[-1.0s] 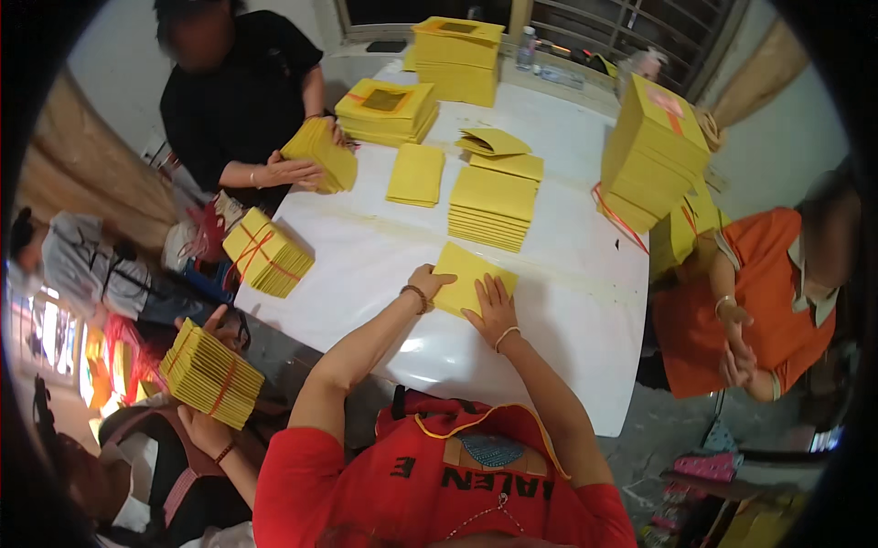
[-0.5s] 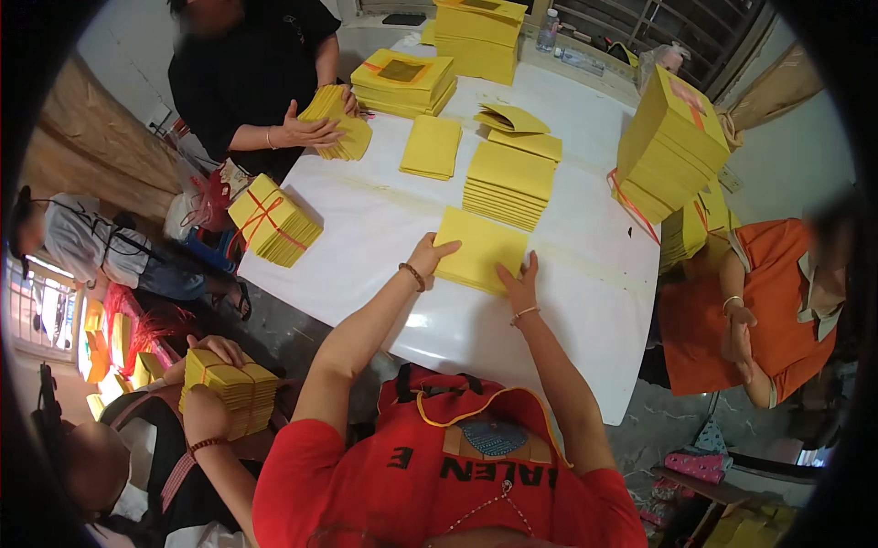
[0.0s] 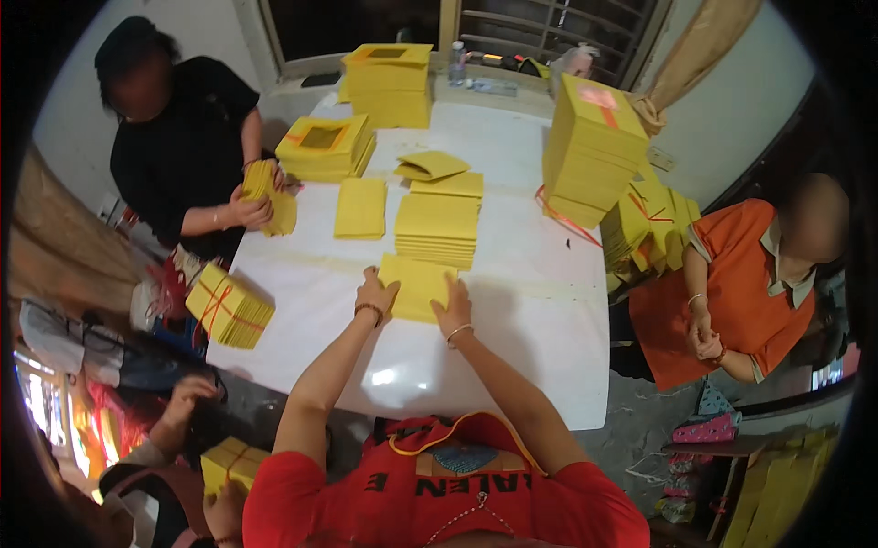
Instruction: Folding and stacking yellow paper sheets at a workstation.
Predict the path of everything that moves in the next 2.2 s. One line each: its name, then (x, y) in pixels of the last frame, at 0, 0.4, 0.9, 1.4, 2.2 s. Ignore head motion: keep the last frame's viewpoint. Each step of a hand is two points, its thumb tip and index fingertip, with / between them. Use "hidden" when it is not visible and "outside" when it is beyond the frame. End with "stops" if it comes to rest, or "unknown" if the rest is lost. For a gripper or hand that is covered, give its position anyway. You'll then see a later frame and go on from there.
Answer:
folded yellow paper sheet: (416, 288) (416, 285) (416, 288) (416, 292) (434, 306)
left hand: (397, 284)/(373, 272) (400, 282)/(378, 258) (429, 302)/(433, 280) (461, 290)/(461, 271) (532, 242)/(539, 232)
right hand: (431, 303)/(449, 275) (430, 299)/(437, 278) (444, 290)/(457, 273) (491, 291)/(491, 275) (556, 290)/(549, 274)

